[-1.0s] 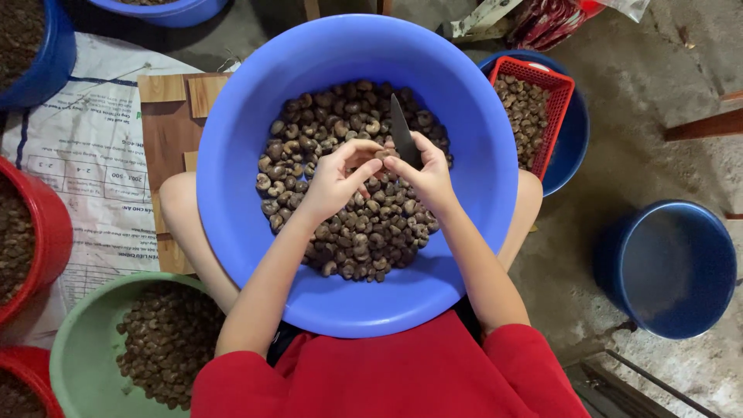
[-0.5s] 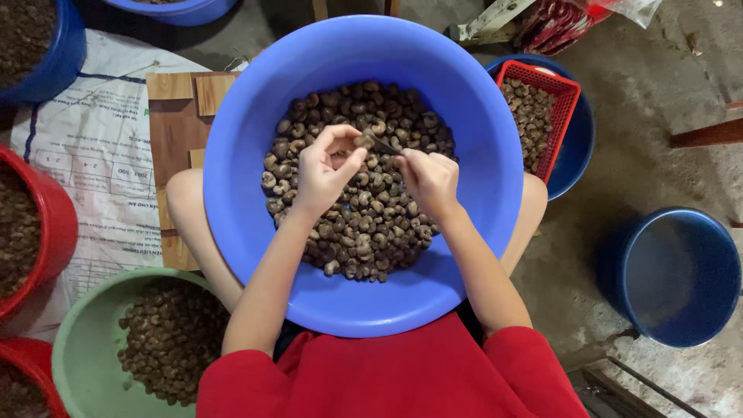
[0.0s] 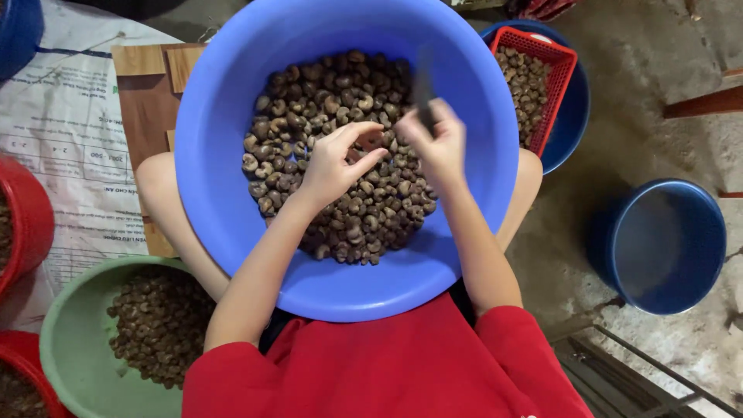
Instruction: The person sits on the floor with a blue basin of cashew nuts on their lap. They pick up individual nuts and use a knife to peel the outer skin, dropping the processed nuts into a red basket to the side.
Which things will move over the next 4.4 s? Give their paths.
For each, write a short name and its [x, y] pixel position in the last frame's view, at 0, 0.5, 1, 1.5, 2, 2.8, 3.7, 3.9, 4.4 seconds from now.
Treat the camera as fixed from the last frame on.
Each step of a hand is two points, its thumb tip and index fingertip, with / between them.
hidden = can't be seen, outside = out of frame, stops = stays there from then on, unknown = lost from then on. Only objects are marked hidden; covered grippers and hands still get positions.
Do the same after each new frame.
black-bladed knife: [424, 99] [562, 80] [502, 77] [465, 73] [422, 91] [393, 114] [422, 97] [397, 114] [413, 109]
brown cashew nut: hidden hidden hidden hidden [389, 95] [373, 96] [390, 123] [371, 112] [383, 135]
left hand: [381, 152]/[379, 127] [416, 217]/[423, 207] [351, 94]/[341, 109] [407, 183]/[405, 178] [383, 105]/[395, 104] [363, 105]/[374, 114] [391, 138]/[387, 116] [370, 124]/[364, 102] [385, 146]/[382, 123]
right hand: [402, 125]/[411, 121] [544, 83]/[555, 78] [493, 78]/[502, 79] [458, 79]/[472, 76] [427, 107]/[431, 105] [402, 127]/[405, 121] [406, 116]/[411, 109] [405, 130]/[406, 123] [399, 131]/[404, 121]

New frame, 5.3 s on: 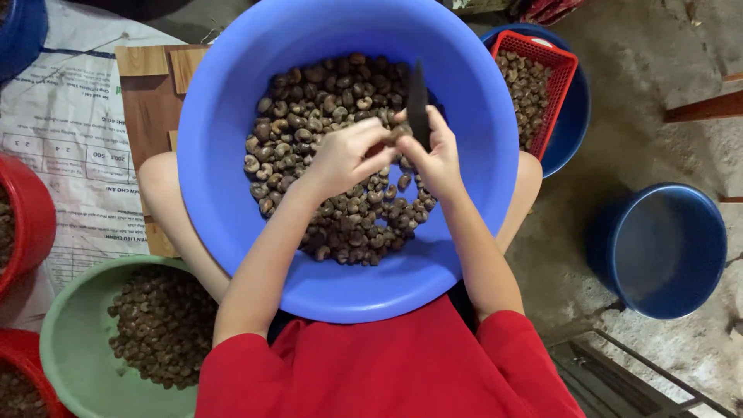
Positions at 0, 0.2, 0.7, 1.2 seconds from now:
black-bladed knife: [418, 107] [499, 95] [438, 110] [411, 134]
brown cashew nut: hidden hidden [395, 137] [387, 119]
left hand: [393, 150]/[393, 138] [368, 150]/[373, 133] [390, 150]/[381, 135] [385, 138]/[394, 134]
right hand: [398, 136]/[403, 118] [467, 105]/[483, 97] [412, 128]/[424, 121] [416, 140]/[414, 132]

